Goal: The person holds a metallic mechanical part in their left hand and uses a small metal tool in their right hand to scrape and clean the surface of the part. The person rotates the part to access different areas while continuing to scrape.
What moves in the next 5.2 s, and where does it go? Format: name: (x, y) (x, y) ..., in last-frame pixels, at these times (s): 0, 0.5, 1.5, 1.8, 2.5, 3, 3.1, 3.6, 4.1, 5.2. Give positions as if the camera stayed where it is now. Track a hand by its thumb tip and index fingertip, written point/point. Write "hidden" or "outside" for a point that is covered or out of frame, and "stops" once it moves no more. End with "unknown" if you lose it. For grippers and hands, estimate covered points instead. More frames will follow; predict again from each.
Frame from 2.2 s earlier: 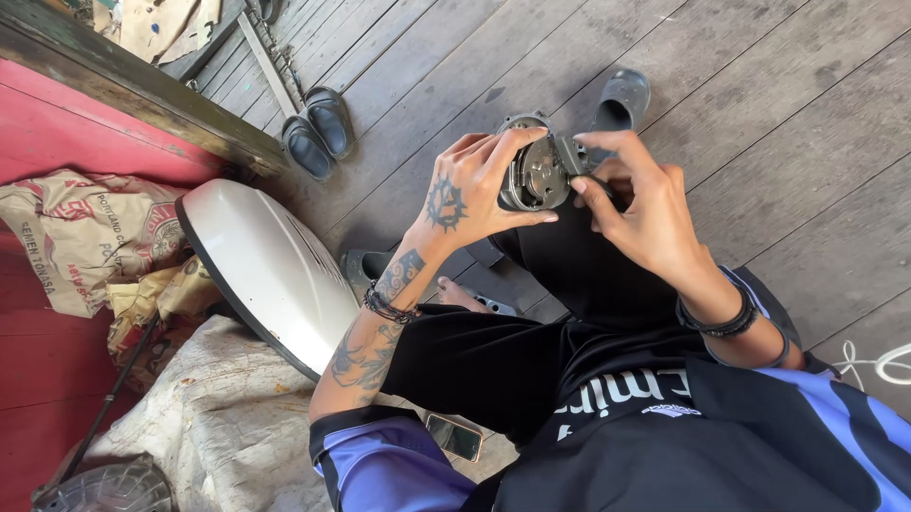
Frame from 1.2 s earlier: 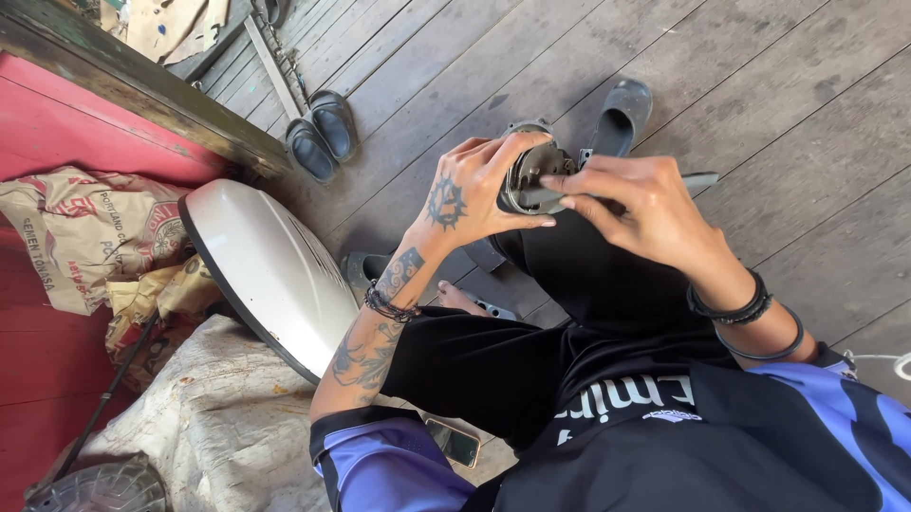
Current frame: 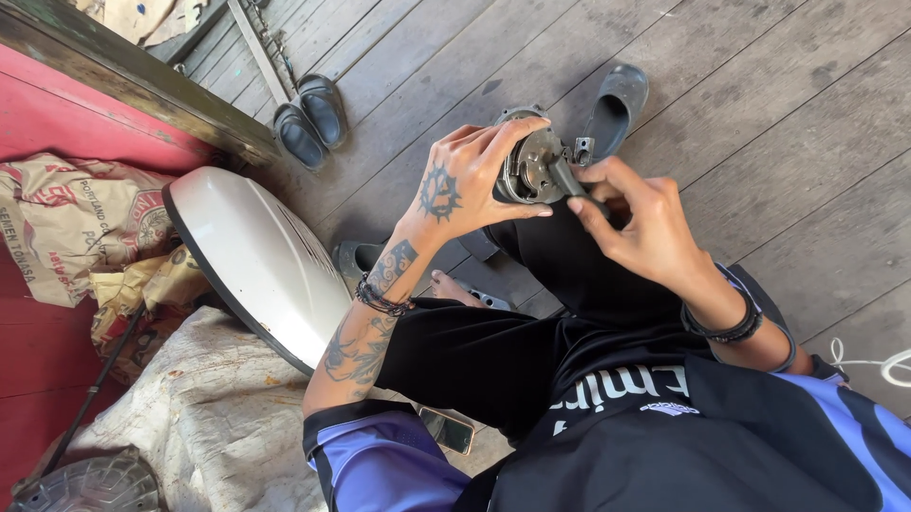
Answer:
dark gray long-handled wire brush: (595, 205) (603, 164) (633, 111) (631, 95) (643, 109) (588, 194) (583, 205) (570, 191) (579, 202) (595, 196)
right hand: (575, 202)/(575, 184) (576, 161)/(576, 151) (560, 145)/(534, 157) (565, 138)/(533, 159) (581, 138)/(559, 142) (556, 185)/(556, 167) (560, 200)/(562, 184) (553, 176)/(552, 162) (552, 188)/(552, 173) (576, 185)/(583, 172)

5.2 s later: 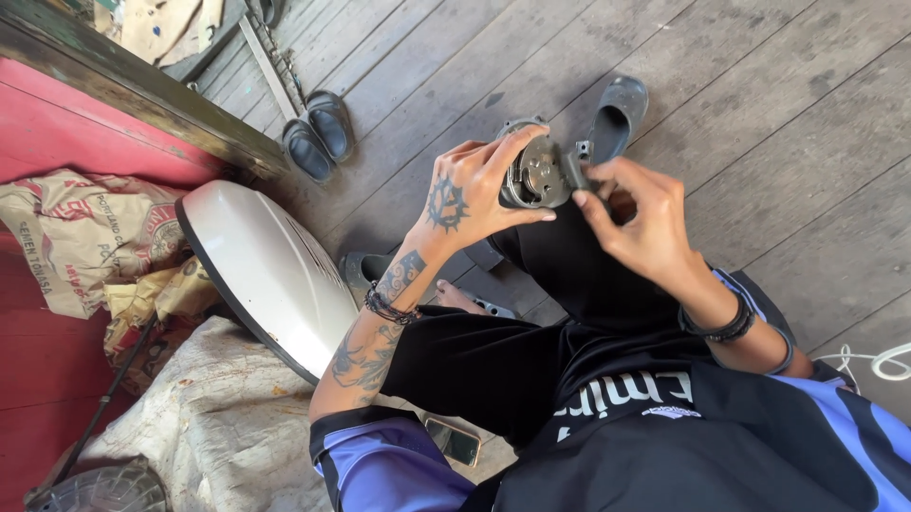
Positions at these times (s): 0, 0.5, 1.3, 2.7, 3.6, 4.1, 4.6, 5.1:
dark gray long-handled wire brush: (595, 203) (605, 205) (595, 218) (613, 209) (649, 148) (640, 159) (632, 165) (650, 149)
right hand: (576, 193)/(582, 181) (573, 199)/(578, 184) (570, 205)/(573, 194) (593, 189)/(595, 171) (591, 174)/(593, 159) (579, 195)/(593, 179) (575, 200)/(587, 185) (596, 174)/(607, 165)

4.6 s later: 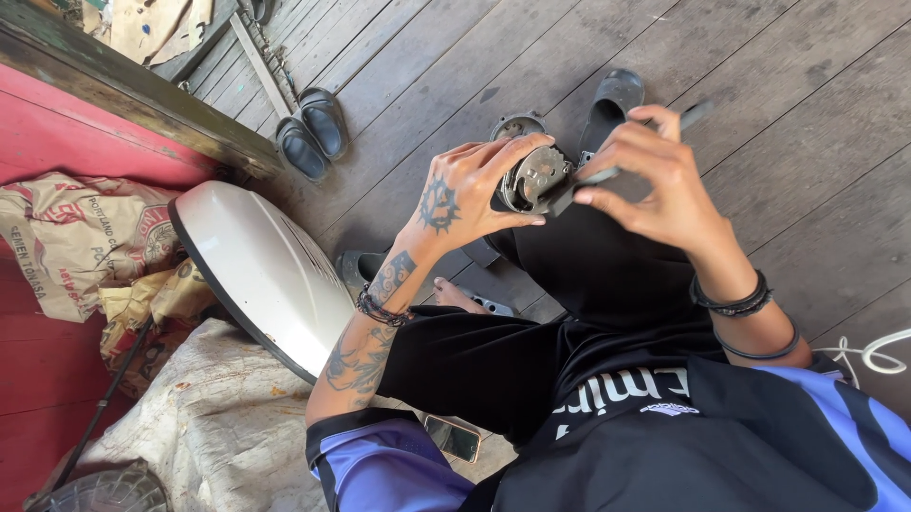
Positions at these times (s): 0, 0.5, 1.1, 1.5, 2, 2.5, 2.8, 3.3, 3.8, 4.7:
dark gray long-handled wire brush: (628, 162) (646, 145) (645, 146) (647, 141) (645, 142) (647, 148) (645, 157) (649, 157) (626, 182) (622, 201)
left hand: (552, 225)/(548, 140) (557, 225)/(547, 139) (552, 226)/(546, 137) (554, 227)/(549, 141) (550, 225)/(545, 144) (545, 224)/(528, 151) (547, 219)/(538, 144) (550, 218)/(542, 153) (548, 220)/(536, 158) (552, 216)/(533, 157)
right hand: (571, 198)/(583, 182) (591, 172)/(603, 162) (585, 166)/(599, 152) (589, 162)/(602, 147) (585, 163)/(600, 148) (597, 161)/(611, 146) (596, 165)/(610, 153) (591, 174)/(607, 162) (600, 171)/(600, 173) (601, 157)/(602, 179)

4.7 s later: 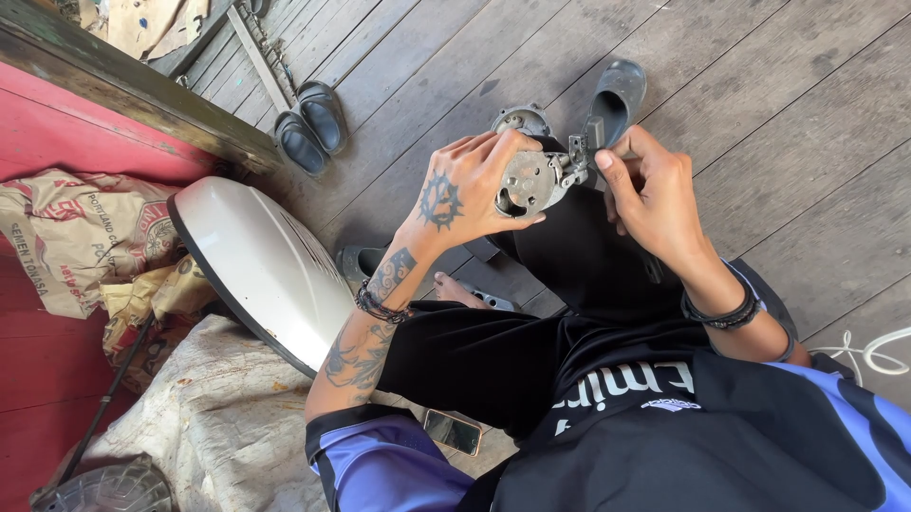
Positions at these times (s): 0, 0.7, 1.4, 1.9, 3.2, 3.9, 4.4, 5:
round silver metal mechanical part: (530, 182) (534, 179) (523, 173) (526, 175) (520, 170) stops
dark gray long-handled wire brush: (622, 196) (631, 190) (639, 195) (642, 168) (642, 177) (640, 168) (626, 178) (611, 173)
left hand: (551, 212)/(531, 152) (553, 212)/(536, 150) (540, 216)/(522, 145) (543, 215)/(529, 148) (546, 224)/(522, 142) (544, 214)/(518, 136) (535, 215)/(523, 137) (531, 213)/(522, 136)
right hand: (601, 152)/(602, 174) (605, 167)/(615, 180) (603, 183)/(610, 191) (603, 168)/(609, 161) (593, 196)/(610, 195) (585, 179)/(604, 182) (572, 192)/(589, 196) (556, 192)/(568, 196)

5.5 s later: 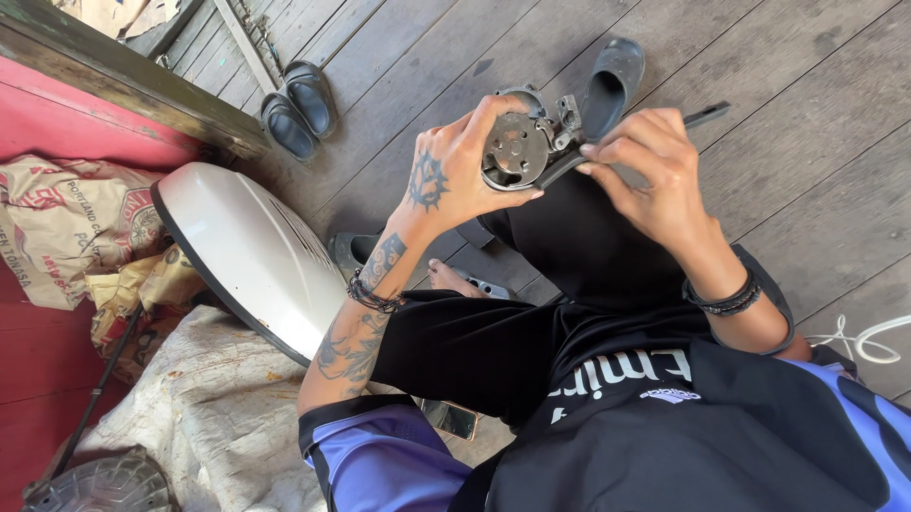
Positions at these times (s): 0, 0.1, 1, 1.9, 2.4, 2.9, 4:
round silver metal mechanical part: (518, 148) (515, 150) (516, 148) (517, 127) (522, 120) (535, 142) (546, 135)
dark gray long-handled wire brush: (633, 142) (628, 144) (621, 156) (658, 147) (635, 180) (624, 177) (643, 166)
left hand: (543, 193)/(516, 113) (541, 194)/(515, 116) (537, 195)/(516, 117) (534, 169)/(497, 110) (524, 127)/(535, 97) (526, 118)/(534, 117) (553, 122)/(549, 109)
right hand: (574, 160)/(593, 161) (572, 163)/(589, 165) (589, 165)/(604, 163) (611, 173)/(628, 156) (607, 167)/(604, 156) (579, 186)/(593, 170) (562, 208)/(594, 173)

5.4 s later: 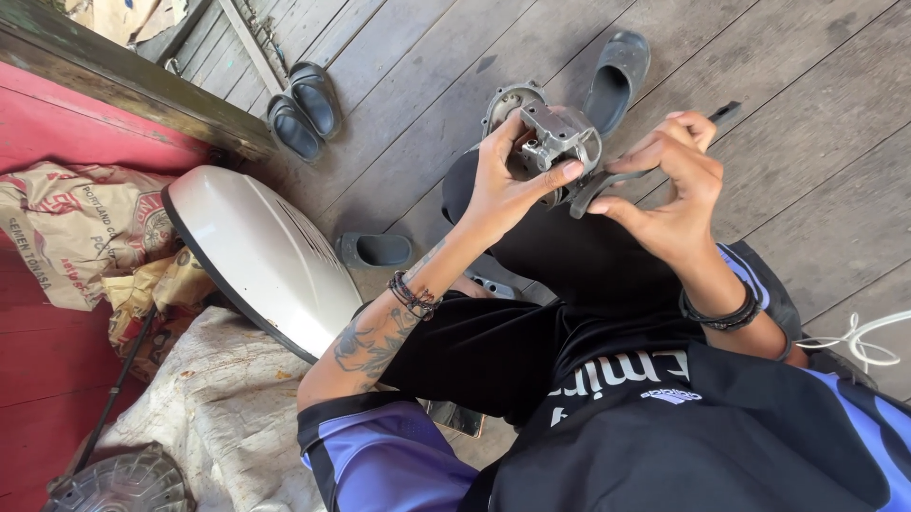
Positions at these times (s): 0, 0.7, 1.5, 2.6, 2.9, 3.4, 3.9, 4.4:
round silver metal mechanical part: (558, 144) (561, 144) (547, 139) (548, 149) (540, 146) (538, 145) (539, 148) (547, 156)
dark gray long-handled wire brush: (651, 162) (648, 164) (648, 162) (666, 131) (638, 161) (638, 158) (647, 143) (666, 117)
left hand: (580, 166)/(565, 125) (580, 167)/(566, 122) (561, 134)/(549, 121) (547, 116)/(557, 130) (526, 98)/(564, 107) (501, 99)/(562, 105) (498, 109)/(514, 114) (510, 120)/(530, 117)
right hand: (581, 211)/(614, 173) (571, 219)/(604, 183) (562, 209)/(600, 175) (576, 177)/(618, 139) (560, 215)/(595, 176) (571, 204)/(597, 171) (574, 191)/(605, 155) (585, 164)/(616, 128)

